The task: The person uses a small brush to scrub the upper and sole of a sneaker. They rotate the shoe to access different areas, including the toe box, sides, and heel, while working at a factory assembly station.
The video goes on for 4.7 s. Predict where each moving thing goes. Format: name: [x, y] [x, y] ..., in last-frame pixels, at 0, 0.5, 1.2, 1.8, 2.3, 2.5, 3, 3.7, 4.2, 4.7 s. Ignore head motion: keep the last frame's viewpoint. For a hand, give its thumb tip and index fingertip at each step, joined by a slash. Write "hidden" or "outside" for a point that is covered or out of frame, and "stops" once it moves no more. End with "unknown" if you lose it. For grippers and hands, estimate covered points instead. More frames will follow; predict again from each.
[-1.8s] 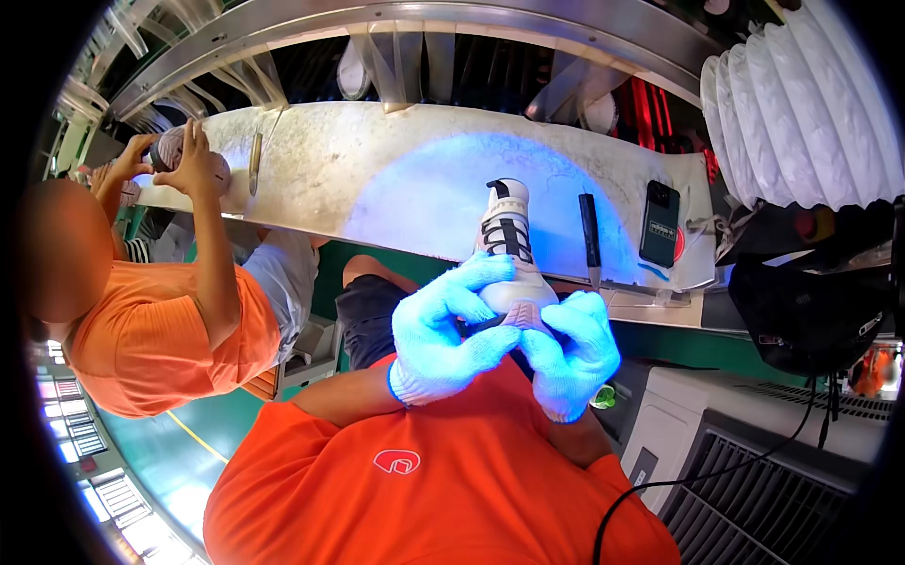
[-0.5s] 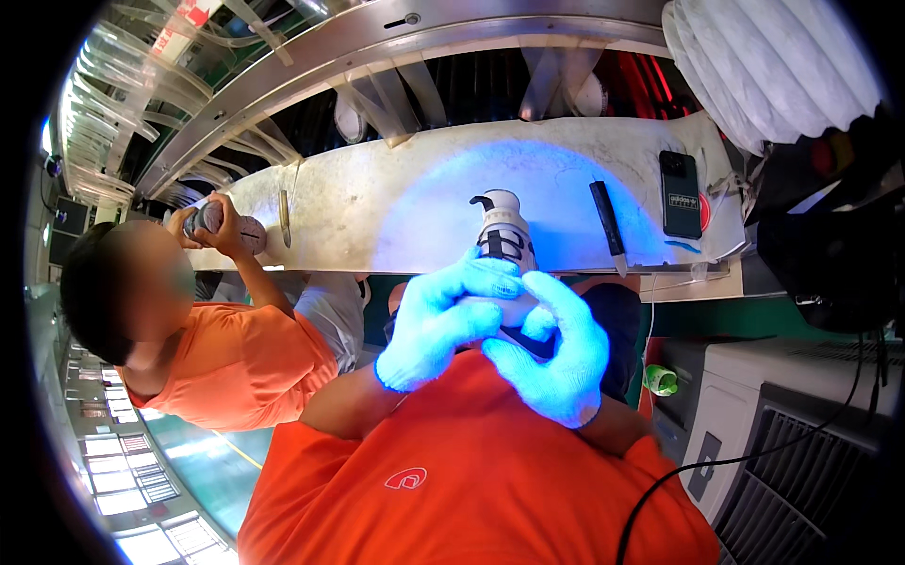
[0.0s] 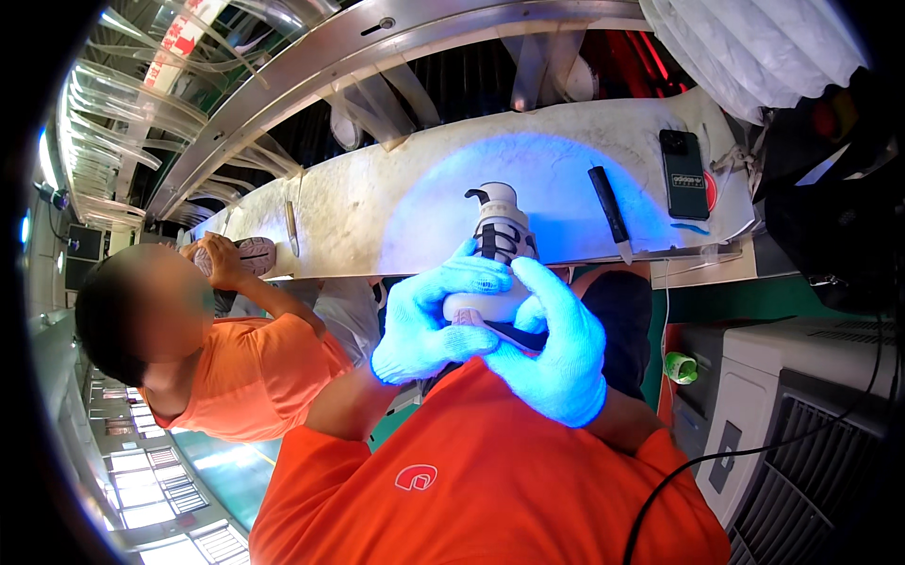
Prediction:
white, pink and black sneaker: [498, 266] [491, 262] [490, 242] [481, 257] [481, 260] [479, 254] [467, 230] [469, 232] [452, 229] [458, 238]
left hand: [491, 350]/[494, 284] [469, 329]/[476, 284] [468, 318]/[464, 266] [465, 319]/[448, 272] [461, 315]/[445, 269] [458, 311]/[442, 265] [456, 280]/[430, 232] [437, 282]/[420, 234] [430, 246]/[420, 216] [448, 254]/[412, 230]
right hand: [472, 334]/[518, 262] [458, 330]/[492, 267] [454, 317]/[490, 248] [438, 326]/[481, 263] [460, 323]/[498, 273] [459, 320]/[497, 268] [439, 287]/[471, 231] [458, 294]/[487, 260] [442, 285]/[467, 217] [446, 287]/[471, 230]

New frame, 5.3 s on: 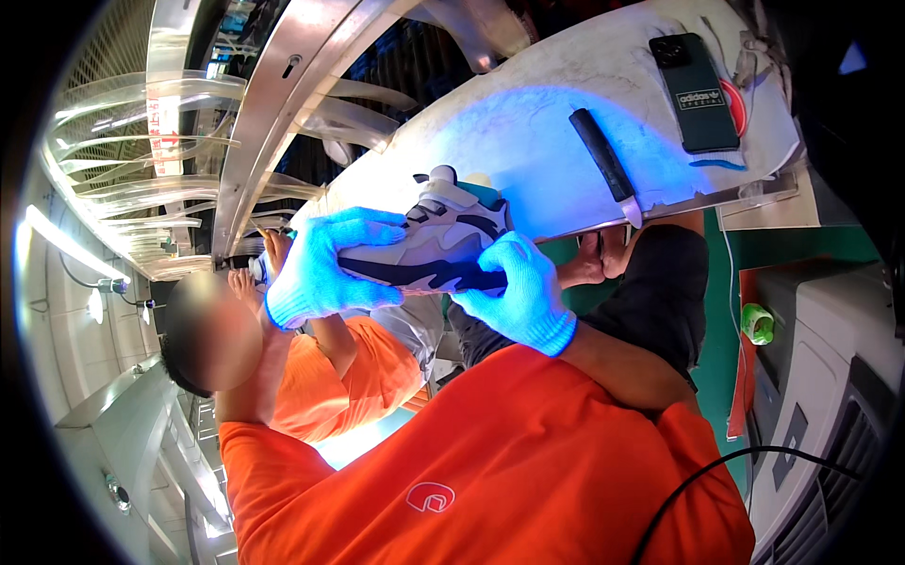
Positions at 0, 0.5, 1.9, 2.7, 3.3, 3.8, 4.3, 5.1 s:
white, pink and black sneaker: [433, 243] [425, 246] [418, 251] [549, 195] [488, 273] [419, 294] [464, 278] [484, 287]
left hand: [396, 309]/[399, 237] [381, 301]/[394, 229] [391, 238]/[413, 222] [521, 298]/[511, 259] [523, 335]/[509, 292] [434, 374]/[403, 353] [462, 375]/[447, 348] [515, 387]/[502, 334]
right hand: [461, 295]/[485, 264] [449, 290]/[466, 227] [445, 288]/[448, 228] [559, 253]/[561, 217] [448, 336]/[475, 249] [402, 377]/[414, 302] [472, 382]/[479, 305] [489, 387]/[473, 329]

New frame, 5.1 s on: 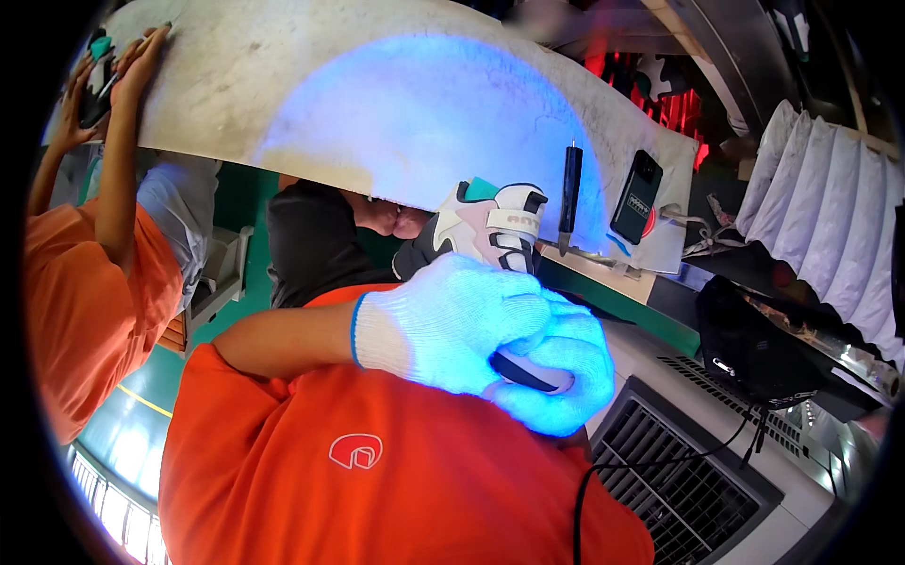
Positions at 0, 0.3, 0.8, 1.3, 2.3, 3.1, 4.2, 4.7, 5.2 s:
white, pink and black sneaker: [488, 275] [481, 263] [472, 261] [509, 248] [443, 173] [453, 174] [431, 152] [541, 173] [570, 194]
left hand: [516, 384]/[509, 334] [490, 385]/[520, 321] [469, 348]/[445, 298] [501, 315]/[506, 269] [414, 229]/[427, 195] [449, 235]/[447, 181] [361, 108]/[414, 71] [491, 213]/[500, 101] [518, 231]/[525, 122]
right hand: [485, 386]/[530, 337] [473, 389]/[506, 325] [456, 366]/[494, 307] [516, 335]/[557, 318] [464, 242]/[493, 184] [475, 248]/[495, 184] [531, 126]/[506, 128] [624, 176]/[581, 93] [601, 282]/[614, 119]

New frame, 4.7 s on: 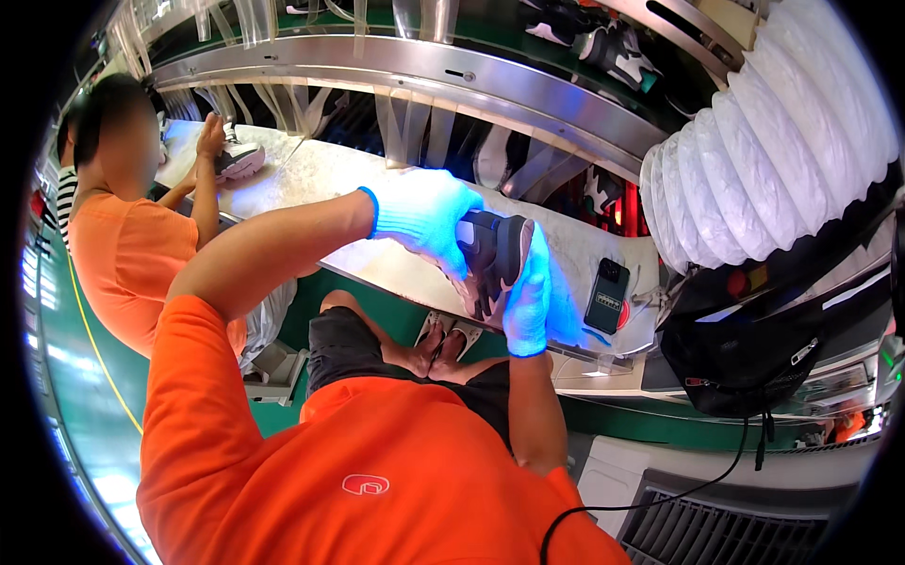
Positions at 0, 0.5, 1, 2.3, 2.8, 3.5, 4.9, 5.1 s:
white, pink and black sneaker: [492, 261] [505, 265] [501, 290] [497, 300] [538, 308] [541, 318] [421, 267] [413, 269]
small black-handled brush tool: [541, 288] [541, 288] [541, 288] [541, 288] [541, 288] [541, 288] [528, 281] [499, 271]
left hand: [454, 277]/[463, 222] [470, 287]/[476, 230] [459, 312]/[476, 249] [449, 314]/[482, 258] [488, 317]/[503, 276] [502, 340]/[523, 298] [381, 321]/[409, 223] [382, 321]/[402, 223]
right hand: [537, 246]/[524, 216] [521, 304]/[539, 222] [494, 362]/[538, 246] [470, 348]/[533, 272] [548, 351]/[572, 270] [553, 328]/[574, 284] [513, 272]/[526, 265] [524, 235]/[512, 235]

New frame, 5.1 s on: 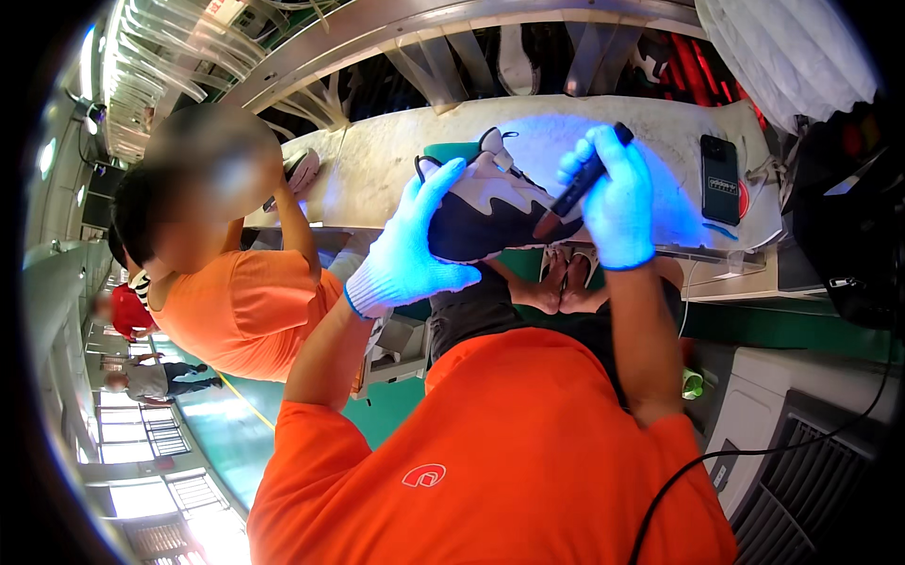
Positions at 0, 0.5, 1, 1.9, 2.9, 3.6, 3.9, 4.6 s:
white, pink and black sneaker: [488, 209] [472, 211] [469, 207] [473, 206] [477, 208] [520, 192] [519, 195] [526, 190]
small black-handled brush tool: [583, 181] [518, 175] [524, 184] [536, 162] [518, 172] [558, 165] [571, 169] [586, 177]
left hand: [472, 275]/[457, 164] [478, 277]/[436, 175] [481, 269]/[446, 178] [462, 244]/[436, 188] [468, 259]/[436, 194] [499, 216]/[489, 176] [501, 221]/[484, 164] [518, 226]/[487, 154]
right hand: [599, 131]/[587, 135] [552, 113]/[524, 133] [561, 121]/[534, 140] [566, 94]/[546, 110] [540, 105]/[520, 130] [557, 98]/[542, 122] [569, 104]/[555, 124] [588, 116]/[573, 131]

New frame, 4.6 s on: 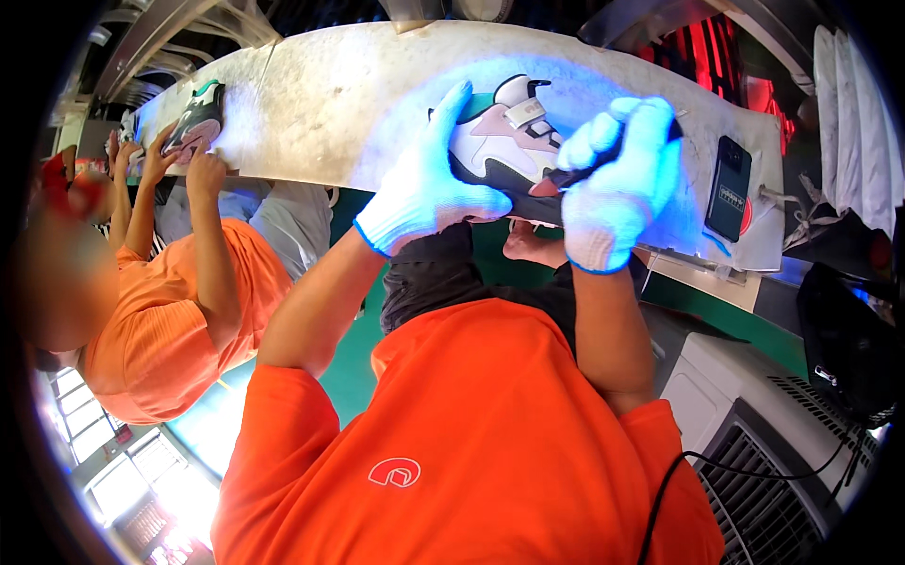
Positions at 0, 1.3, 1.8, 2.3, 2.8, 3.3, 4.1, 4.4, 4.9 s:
white, pink and black sneaker: [516, 155] [515, 152] [535, 154] [533, 152] [569, 137] [508, 148] [510, 153] [511, 150] [503, 155]
small black-handled brush tool: [601, 160] [594, 121] [580, 366] [702, 529] [704, 510] [743, 459] [645, 282] [643, 152] [582, 153]
left hand: [502, 205]/[467, 97] [518, 169]/[515, 89] [526, 167]/[531, 91] [526, 165]/[529, 86] [607, 186]/[619, 112] [433, 166]/[440, 96] [486, 196]/[484, 93] [478, 204]/[475, 99] [482, 202]/[469, 100]
right hand: [643, 99]/[613, 108] [636, 57]/[612, 69] [585, 358]/[552, 359] [676, 561]/[643, 553] [678, 508]/[651, 496] [684, 437]/[658, 434] [673, 250]/[679, 214] [670, 110]/[652, 92] [643, 91]/[593, 118]

